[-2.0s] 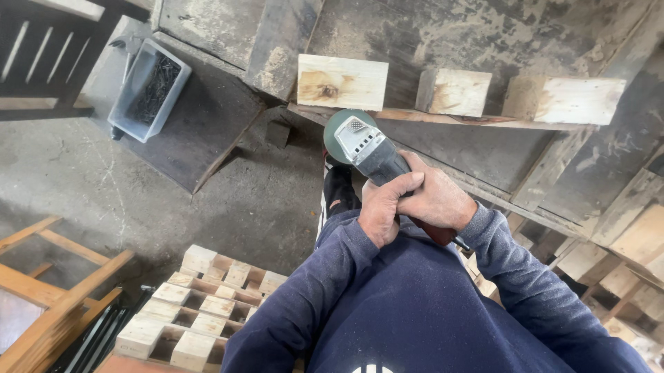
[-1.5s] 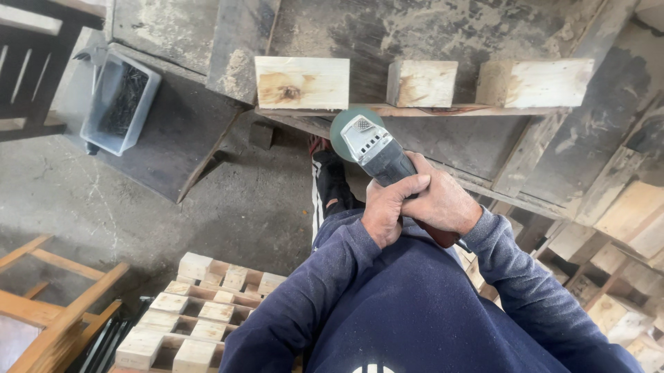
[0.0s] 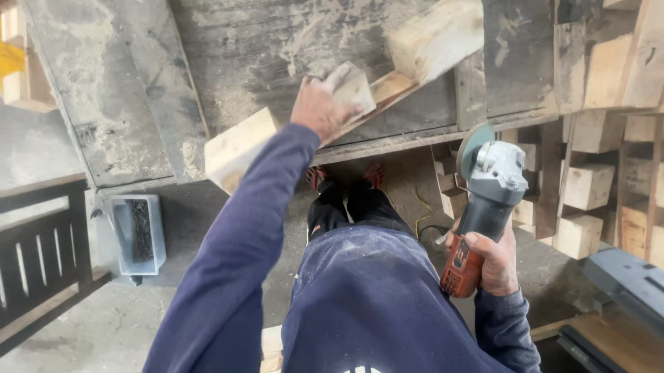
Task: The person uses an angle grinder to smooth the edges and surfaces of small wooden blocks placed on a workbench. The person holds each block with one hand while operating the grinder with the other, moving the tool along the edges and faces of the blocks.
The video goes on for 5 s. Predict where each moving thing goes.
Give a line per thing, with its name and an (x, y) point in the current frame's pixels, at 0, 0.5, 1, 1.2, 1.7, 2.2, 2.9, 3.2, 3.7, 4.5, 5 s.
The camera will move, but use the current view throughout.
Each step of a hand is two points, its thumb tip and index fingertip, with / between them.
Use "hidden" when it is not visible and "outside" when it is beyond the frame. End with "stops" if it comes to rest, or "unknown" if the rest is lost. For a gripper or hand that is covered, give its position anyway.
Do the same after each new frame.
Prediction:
orange and grey angle grinder: (486, 212) (542, 207) (502, 266) (457, 272) (425, 251) (416, 245) (415, 254) (411, 252) (407, 251) (414, 245) (408, 245)
wooden plank with three blocks: (344, 98) (346, 116) (332, 77) (338, 72) (338, 79) stops
left hand: (363, 118)/(341, 68) (356, 143)/(347, 84) (321, 109)/(371, 54) (394, 122)/(406, 68) (441, 122)/(415, 133) (434, 131)/(412, 143) (437, 132)/(416, 141) stops
right hand: (470, 235)/(473, 208) (532, 231)/(514, 212) (489, 278)/(486, 251) (446, 278)/(442, 257) (421, 257)/(418, 241) (415, 249)/(409, 234) (412, 258)/(409, 237) (408, 258)/(404, 238) (405, 255)/(401, 238) (413, 247)/(407, 236) (407, 250)/(402, 237)

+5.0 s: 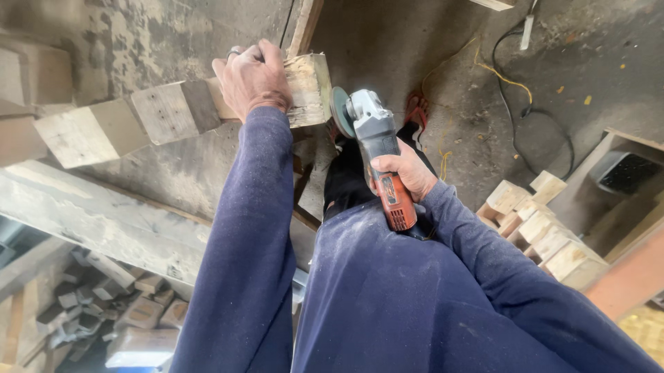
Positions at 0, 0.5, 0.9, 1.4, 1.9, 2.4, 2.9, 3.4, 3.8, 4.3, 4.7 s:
orange and grey angle grinder: (381, 153) (382, 158) (384, 142) (378, 137) (380, 123) (382, 120) (379, 122) (381, 115) stops
right hand: (376, 164)/(373, 150) (377, 168)/(374, 151) (376, 154)/(372, 134) (373, 153)/(368, 131) (369, 135)/(370, 121) (371, 133)/(370, 114) (373, 129)/(371, 119) (377, 129)/(375, 120) (375, 124)/(371, 116) stops

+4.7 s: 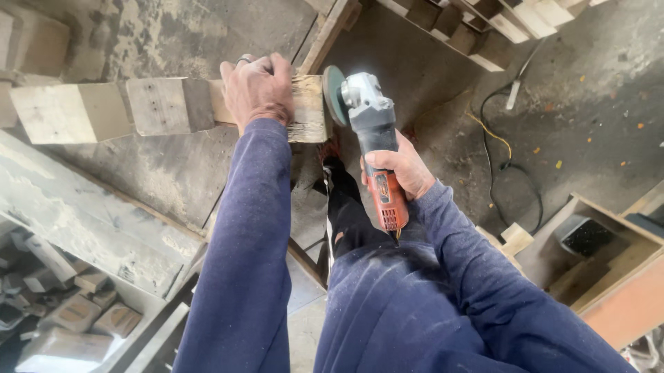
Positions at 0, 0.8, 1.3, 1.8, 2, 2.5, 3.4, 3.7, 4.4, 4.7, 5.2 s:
orange and grey angle grinder: (378, 145) (380, 165) (379, 171) (376, 177) (381, 184) (373, 191) (376, 187) (376, 178) (373, 168) (378, 165) (378, 144)
right hand: (371, 159)/(370, 143) (372, 181)/(369, 158) (372, 184)/(369, 164) (369, 184)/(368, 170) (373, 193)/(373, 179) (366, 201)/(366, 184) (369, 201)/(368, 183) (370, 190)/(370, 175) (366, 175)/(366, 162) (373, 174)/(370, 168) (373, 152)/(370, 148)

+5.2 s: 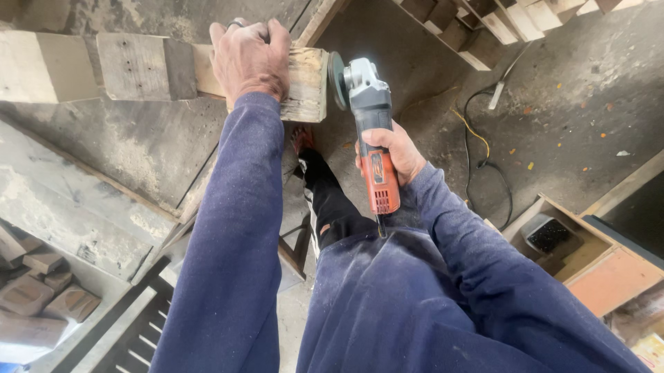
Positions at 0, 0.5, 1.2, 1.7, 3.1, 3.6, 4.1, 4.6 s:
orange and grey angle grinder: (373, 130) (375, 131) (373, 142) (371, 143) (371, 175) (362, 176) (381, 171) (405, 183)
wooden plank with three blocks: (148, 67) (148, 67) (148, 67) (148, 67) (148, 67) (146, 69) (132, 76) (186, 20)
left hand: (276, 23)/(277, 52) (274, 23)/(276, 52) (272, 22)/(275, 52) (273, 22)/(276, 45) (262, 14)/(258, 30) (158, 111)/(128, 30) (163, 109)/(95, 32) (206, 5)/outside
right hand: (368, 138)/(364, 133) (368, 138)/(363, 132) (364, 150)/(365, 136) (364, 154)/(362, 137) (364, 177)/(361, 168) (356, 178)/(352, 173) (380, 170)/(371, 171) (405, 178)/(391, 182)

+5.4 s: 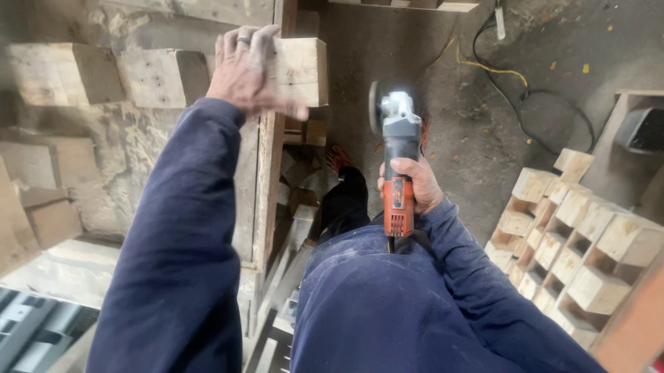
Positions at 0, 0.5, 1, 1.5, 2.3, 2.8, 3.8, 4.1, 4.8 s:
orange and grey angle grinder: (400, 157) (368, 155) (372, 143) (372, 137) (371, 138) (370, 141) (372, 123) (370, 131) (369, 115)
left hand: (297, 98)/(272, 28) (270, 17)/(271, 54) (270, 19)/(273, 51) (272, 21)/(272, 51) (272, 19)/(273, 46) (273, 16)/(274, 47) (272, 20)/(273, 40) (272, 25)/(271, 50) (272, 21)/(274, 55)
right hand: (397, 162)/(389, 158) (361, 160)/(356, 156) (366, 151)/(363, 138) (365, 144)/(362, 133) (364, 144)/(363, 138) (364, 146)/(363, 137) (365, 128)/(363, 117) (362, 138)/(360, 124) (359, 125)/(359, 110)

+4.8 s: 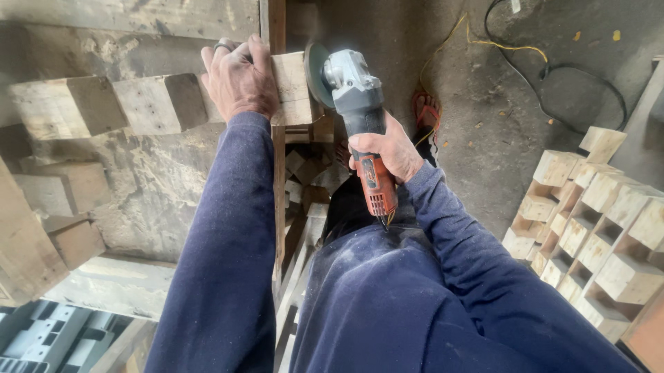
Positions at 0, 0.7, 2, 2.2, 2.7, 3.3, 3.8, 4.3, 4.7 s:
orange and grey angle grinder: (366, 128) (366, 167) (373, 171) (374, 173) (371, 154) (371, 163) stops
left hand: (257, 39)/(264, 71) (255, 36)/(264, 68) (254, 38)/(263, 65) (255, 33)/(264, 59) (255, 34)/(261, 52) (256, 35)/(265, 58) stops
right hand: (356, 142)/(356, 123) (357, 180)/(357, 157) (363, 176)/(363, 160) (367, 182)/(365, 166) (362, 164)/(361, 152) (362, 172)/(360, 156) (361, 172)/(360, 158) stops

